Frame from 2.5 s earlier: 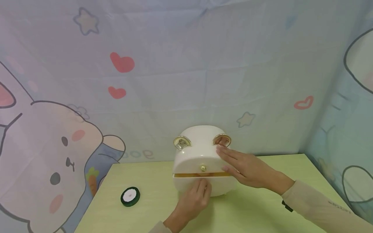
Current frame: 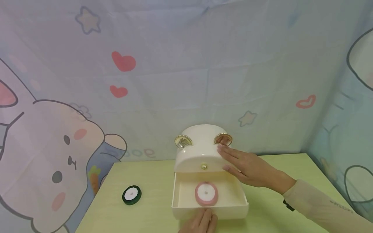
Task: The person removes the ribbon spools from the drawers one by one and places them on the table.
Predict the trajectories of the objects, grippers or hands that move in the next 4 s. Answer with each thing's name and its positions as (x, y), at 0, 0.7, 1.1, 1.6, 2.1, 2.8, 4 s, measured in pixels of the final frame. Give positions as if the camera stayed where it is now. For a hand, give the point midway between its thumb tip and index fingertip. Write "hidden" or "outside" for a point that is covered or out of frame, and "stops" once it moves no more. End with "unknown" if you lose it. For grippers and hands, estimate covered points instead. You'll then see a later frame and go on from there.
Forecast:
left hand: (214, 216) (212, 221) (212, 221) (215, 228) (212, 219) (203, 192) (204, 188)

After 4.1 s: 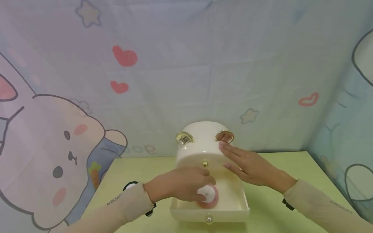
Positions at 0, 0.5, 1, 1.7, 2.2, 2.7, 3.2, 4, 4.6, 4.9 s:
pink ribbon spool: (207, 195) (206, 196) (207, 196) (209, 197) (210, 197) (210, 198) (211, 190) (203, 190) (180, 182) (168, 184)
left hand: (206, 187) (205, 192) (211, 196) (208, 198) (212, 197) (210, 198) (213, 192) (206, 188) (187, 179) (176, 180)

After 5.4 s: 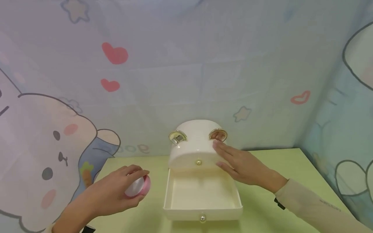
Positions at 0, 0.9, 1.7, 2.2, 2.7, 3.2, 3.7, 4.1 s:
pink ribbon spool: (138, 186) (115, 201) (115, 212) (115, 214) stops
left hand: (147, 180) (127, 195) (125, 206) (125, 208) (128, 209) (129, 209) (127, 207) (131, 198)

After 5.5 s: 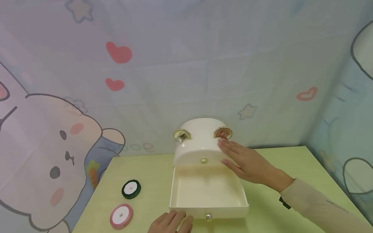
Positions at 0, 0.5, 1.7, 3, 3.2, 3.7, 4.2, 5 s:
wide cream rectangular drawer with pearl knob: (209, 192) (209, 192) (208, 192) (206, 186) (206, 184) (206, 178) (205, 174) (205, 173)
left hand: (191, 215) (209, 220) (209, 213) (205, 197) (204, 192) (203, 182) (204, 176) (204, 172)

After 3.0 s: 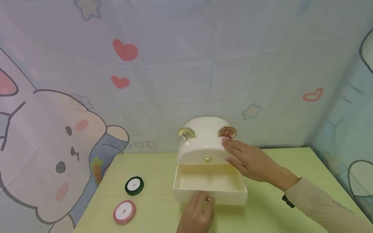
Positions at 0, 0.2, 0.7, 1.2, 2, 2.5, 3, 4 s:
wide cream rectangular drawer with pearl knob: (210, 185) (209, 183) (209, 177) (209, 173) stops
left hand: (208, 196) (207, 190) (207, 181) (207, 174) (207, 171) (208, 170) (207, 169) (207, 180)

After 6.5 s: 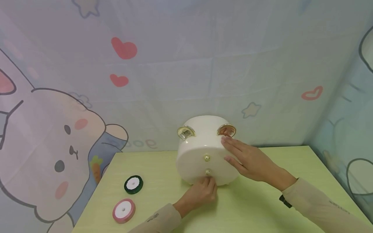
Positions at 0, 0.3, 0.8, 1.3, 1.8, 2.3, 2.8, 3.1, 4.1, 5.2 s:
cream curved-base drawer with pearl knob: (209, 181) (209, 181) (209, 185) (211, 190) (211, 194) (213, 197) stops
left hand: (209, 177) (209, 178) (210, 187) (212, 202) (214, 217) (217, 223) (216, 224) (215, 224) (212, 195) (205, 191)

